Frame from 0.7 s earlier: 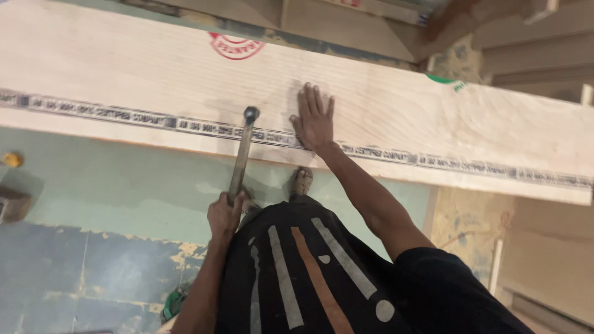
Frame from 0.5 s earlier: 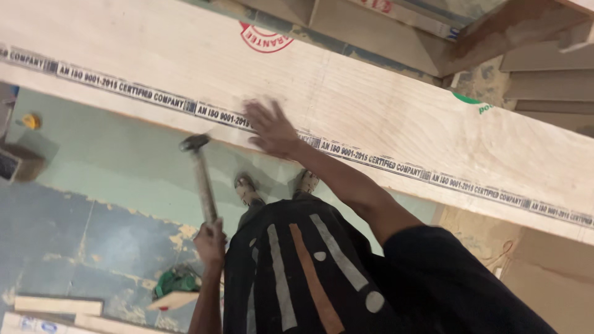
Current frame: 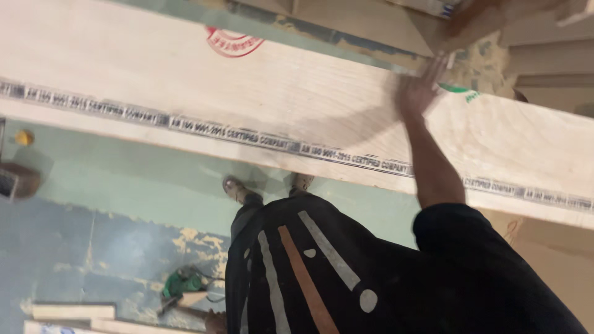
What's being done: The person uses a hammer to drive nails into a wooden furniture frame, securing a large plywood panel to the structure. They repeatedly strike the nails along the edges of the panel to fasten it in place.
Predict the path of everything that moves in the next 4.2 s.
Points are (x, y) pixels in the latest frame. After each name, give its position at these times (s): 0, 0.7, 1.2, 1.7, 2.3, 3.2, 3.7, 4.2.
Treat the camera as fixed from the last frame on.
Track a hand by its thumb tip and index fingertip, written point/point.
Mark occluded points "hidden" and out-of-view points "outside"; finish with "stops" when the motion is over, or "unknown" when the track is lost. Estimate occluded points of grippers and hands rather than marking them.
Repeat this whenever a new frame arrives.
ball-peen hammer with wooden handle: (192, 313) (208, 159) (310, 164) (211, 258) (126, 254) outside outside outside
left hand: (214, 288)/(223, 296) (233, 194)/(229, 189) (284, 198)/(269, 185) (239, 271)/(245, 267) (197, 303)/(205, 296) outside/(10, 259) outside outside
right hand: (400, 75)/(430, 56) (429, 258)/(439, 265) (479, 178)/(502, 173) (301, 120)/(304, 92) (220, 186)/(203, 174) outside outside outside

